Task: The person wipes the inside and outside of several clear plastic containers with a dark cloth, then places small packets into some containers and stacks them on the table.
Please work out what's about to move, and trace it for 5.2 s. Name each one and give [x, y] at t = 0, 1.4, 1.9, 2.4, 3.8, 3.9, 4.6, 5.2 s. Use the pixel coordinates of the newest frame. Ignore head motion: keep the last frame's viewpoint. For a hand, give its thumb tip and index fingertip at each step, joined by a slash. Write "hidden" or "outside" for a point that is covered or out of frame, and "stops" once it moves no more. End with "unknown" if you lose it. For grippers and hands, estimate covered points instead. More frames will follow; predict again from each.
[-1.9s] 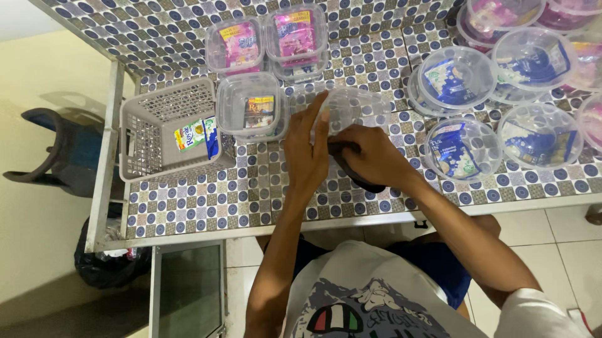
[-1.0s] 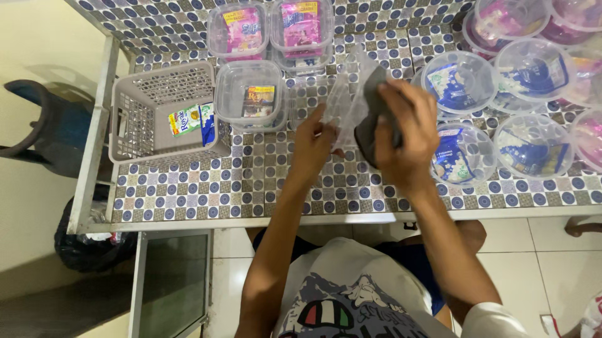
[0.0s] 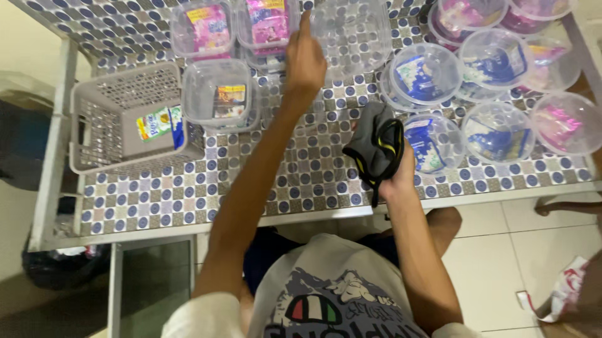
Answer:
dark grey cloth with yellow patch: [376, 146] [248, 106] [201, 100] [112, 110] [140, 129] stops
clear square plastic container: [350, 36] [326, 53] stops
blue sachet: [177, 127] [177, 127] [158, 120] outside [290, 85] [277, 90] [257, 96] [257, 98]
green and white Royale sachet: [154, 124] hidden [110, 132] hidden [222, 138] [240, 146] [232, 142] [224, 138]
left hand: [311, 53]/[303, 9] [155, 121]/[131, 104] [150, 125]/[146, 111] outside [249, 124]/[249, 112] [263, 132]/[260, 121] [263, 138]/[259, 119] [266, 131]/[263, 116]
right hand: [397, 131]/[373, 122] [234, 81]/[225, 83] [162, 73]/[156, 73] [56, 105]/[57, 63] [294, 60]/[293, 51] [273, 66]/[270, 58] [271, 101]/[263, 82] [274, 97]/[272, 83]

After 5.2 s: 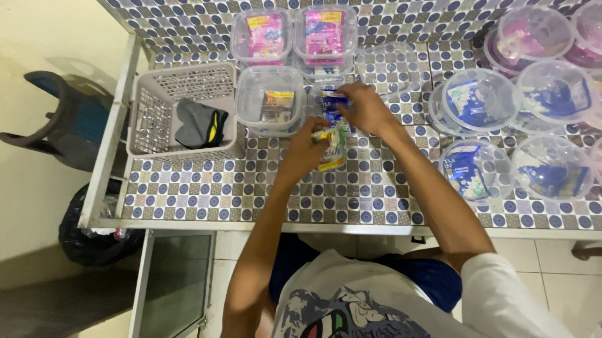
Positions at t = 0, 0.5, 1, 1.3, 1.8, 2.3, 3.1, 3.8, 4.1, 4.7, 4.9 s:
clear square plastic container: [388, 69] [388, 69] [388, 69] [389, 75] [398, 86] [404, 117] stops
blue sachet: [333, 108] [349, 114] stops
green and white Royale sachet: [331, 147] [376, 113] [406, 80] [389, 83] [399, 125] stops
left hand: [328, 142]/[326, 127] [364, 117]/[354, 109] [378, 122]/[372, 110] [353, 133]/[353, 121] [334, 146]/[344, 135] [320, 167]/[314, 147] [319, 202]/[279, 176] [331, 195]/[297, 170] [332, 197]/[299, 169] [315, 215]/[308, 162] [317, 217]/[311, 162]
right hand: [340, 109]/[338, 94] [387, 122]/[387, 109] [407, 76]/[408, 56] [400, 71]/[402, 50] [399, 122]/[386, 108] [389, 170]/[390, 157] [345, 219]/[370, 175] [374, 224]/[381, 179] [368, 220]/[383, 172] [389, 230]/[388, 180] [389, 231]/[390, 179]

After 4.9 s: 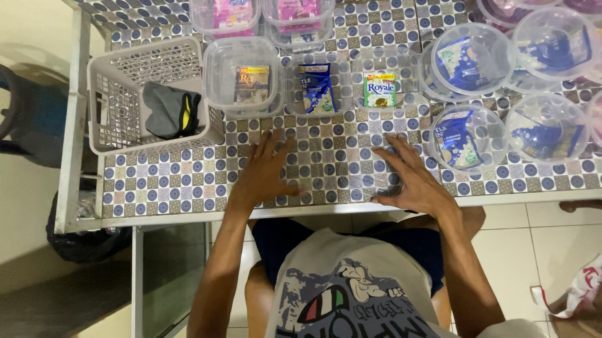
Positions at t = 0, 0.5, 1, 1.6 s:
clear square plastic lid: [379, 169] [381, 166] [392, 141] [384, 79]
clear square plastic lid: [307, 166] [307, 165] [313, 164] [308, 99]
left hand: [302, 195]/[291, 138] [299, 191]/[287, 144] [310, 199]/[318, 141] [319, 139]/[327, 69]
right hand: [377, 203]/[374, 149] [373, 195]/[384, 152] [395, 176]/[386, 120] [386, 119]/[374, 52]

